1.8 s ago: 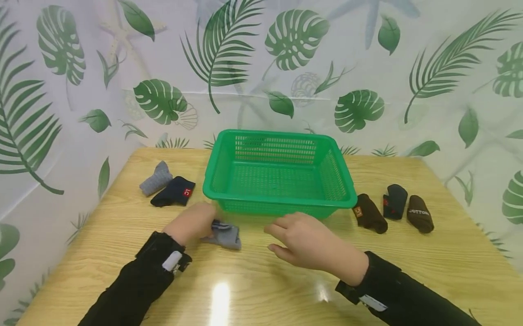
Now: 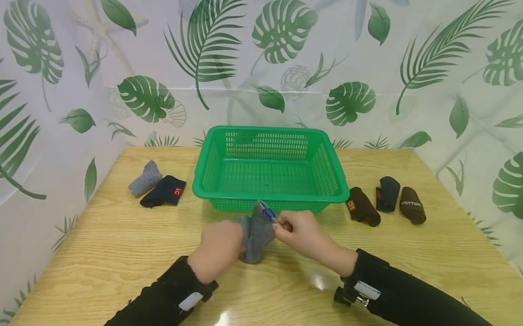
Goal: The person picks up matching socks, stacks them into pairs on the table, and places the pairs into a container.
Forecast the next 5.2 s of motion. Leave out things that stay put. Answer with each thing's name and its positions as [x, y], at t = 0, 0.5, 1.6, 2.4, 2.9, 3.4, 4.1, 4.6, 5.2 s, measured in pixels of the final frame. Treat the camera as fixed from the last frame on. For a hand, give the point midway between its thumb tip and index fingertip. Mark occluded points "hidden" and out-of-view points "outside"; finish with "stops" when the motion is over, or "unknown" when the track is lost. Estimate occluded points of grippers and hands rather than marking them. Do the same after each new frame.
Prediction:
left hand: [248, 242] [232, 241] [231, 228] [239, 232] [219, 228] [218, 223] [242, 245] [238, 239] [164, 177]
right hand: [286, 225] [296, 240] [290, 239] [296, 236] [300, 236] [297, 233] [281, 260] [282, 256] [289, 246]

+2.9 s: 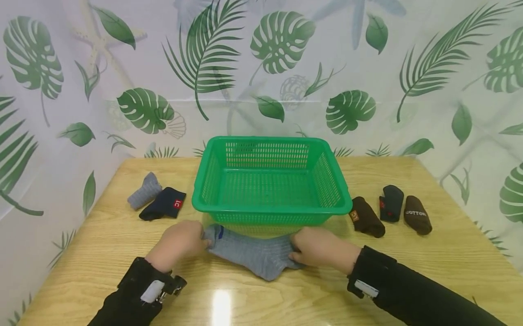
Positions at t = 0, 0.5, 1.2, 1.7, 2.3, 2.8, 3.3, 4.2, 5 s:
gray sock with blue logo: [253, 252] [252, 252] [252, 252] [251, 252] [264, 269] stops
gray sock with blue logo: [145, 191] [145, 191] [145, 191] [145, 191] [147, 189] [147, 189] [149, 181] [254, 238] [254, 262]
left hand: [218, 240] [217, 235] [242, 258] [238, 251] [163, 188] [154, 196] [154, 183] [247, 235] [274, 229]
right hand: [302, 248] [299, 244] [282, 273] [284, 269] [291, 258] [291, 258] [290, 258] [271, 240] [272, 247]

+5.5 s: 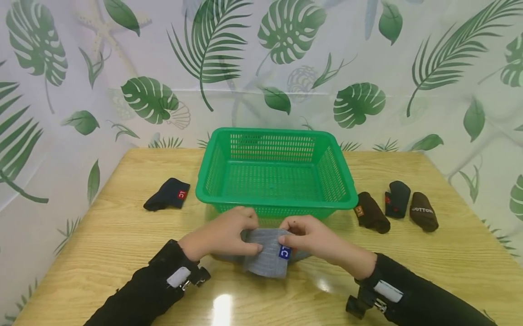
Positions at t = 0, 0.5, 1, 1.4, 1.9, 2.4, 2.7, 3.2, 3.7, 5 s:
gray sock with blue logo: [266, 252] [266, 239] [265, 235] [263, 233] [261, 243] [260, 245] [261, 245] [259, 246] [262, 246] [267, 242]
left hand: [265, 237] [253, 230] [241, 246] [227, 233] [227, 226] [229, 231] [229, 232] [230, 252] [227, 248] [231, 221]
right hand: [286, 233] [301, 221] [307, 218] [315, 219] [311, 230] [310, 236] [308, 237] [307, 256] [308, 254] [308, 220]

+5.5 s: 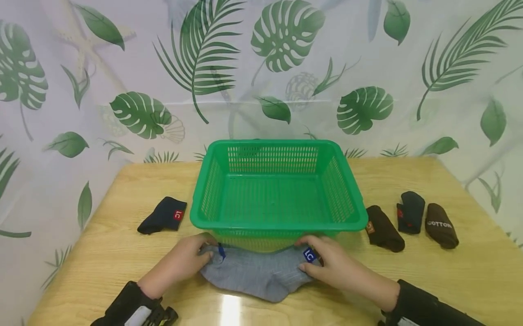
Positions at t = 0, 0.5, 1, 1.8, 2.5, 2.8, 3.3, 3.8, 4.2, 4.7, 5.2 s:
left hand: [227, 242] [229, 238] [232, 242] [228, 245] [228, 243] [227, 249] [228, 249] [230, 243] [228, 248] [227, 244] [254, 279]
right hand: [302, 249] [302, 254] [305, 253] [305, 254] [312, 248] [316, 252] [314, 247] [314, 245] [314, 244] [316, 247] [298, 277]

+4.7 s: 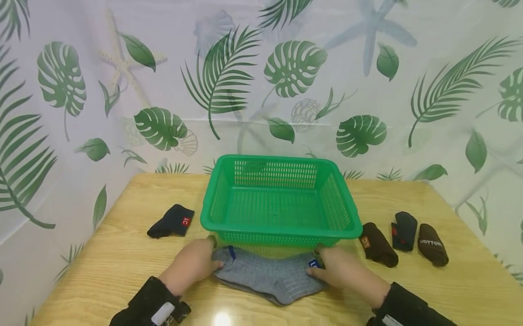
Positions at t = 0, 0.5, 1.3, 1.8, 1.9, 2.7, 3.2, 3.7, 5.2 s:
gray sock with blue logo: [261, 295] [261, 295] [261, 295] [267, 289] [270, 288] [277, 275] [278, 211] [276, 211] [273, 218]
gray sock with blue logo: [267, 275] [266, 273] [267, 272] [269, 271] [272, 271] [278, 256] [278, 203] [277, 203] [274, 211]
left hand: [231, 250] [256, 284] [228, 249] [232, 250] [232, 251] [234, 226] [246, 173] [251, 185] [267, 204]
right hand: [315, 257] [298, 284] [318, 258] [321, 255] [321, 252] [331, 228] [322, 183] [312, 190] [298, 207]

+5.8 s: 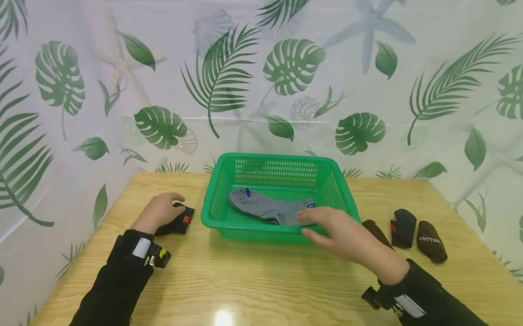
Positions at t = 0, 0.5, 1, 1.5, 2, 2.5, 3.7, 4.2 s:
navy sock with red logo: [178, 221] [181, 234] [239, 269] [272, 277] [263, 278] [266, 277] [267, 281] [272, 275]
left hand: [200, 200] [197, 229] [246, 263] [280, 271] [259, 275] [261, 271] [247, 256] [263, 283]
right hand: [304, 222] [297, 252] [288, 275] [285, 286] [285, 287] [288, 280] [296, 261] [297, 285]

